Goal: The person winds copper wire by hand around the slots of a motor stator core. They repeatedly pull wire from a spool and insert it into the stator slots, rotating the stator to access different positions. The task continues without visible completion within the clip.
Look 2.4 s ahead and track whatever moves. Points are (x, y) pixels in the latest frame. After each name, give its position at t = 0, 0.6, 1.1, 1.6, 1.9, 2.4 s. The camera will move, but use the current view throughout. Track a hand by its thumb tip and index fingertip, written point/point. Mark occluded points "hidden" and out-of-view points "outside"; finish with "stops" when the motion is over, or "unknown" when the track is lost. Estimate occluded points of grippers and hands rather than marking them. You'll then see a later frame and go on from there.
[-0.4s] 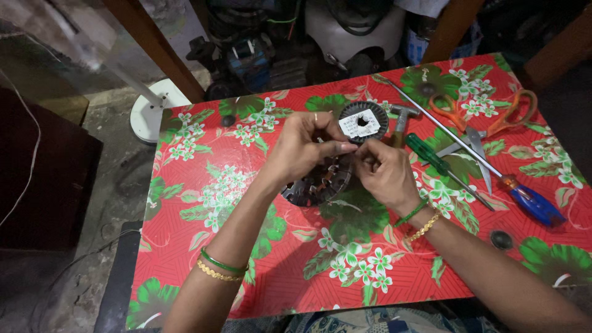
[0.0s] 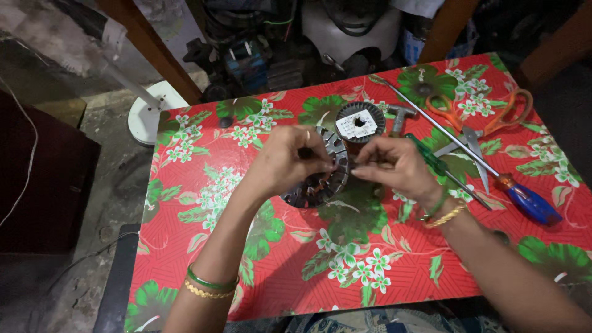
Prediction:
thin copper wire: (344, 170) (349, 174) (359, 173) (386, 134) (373, 134) (384, 112)
left hand: (327, 169)/(324, 161) (328, 175)/(333, 166) (329, 171)/(342, 155) (370, 148)/(369, 132) (356, 127)/(358, 122) (356, 130)/(359, 126)
right hand: (359, 173)/(362, 164) (364, 178)/(368, 179) (376, 175)/(378, 179) (393, 131)/(394, 134) (386, 139)/(390, 139) (400, 97)/(410, 96)

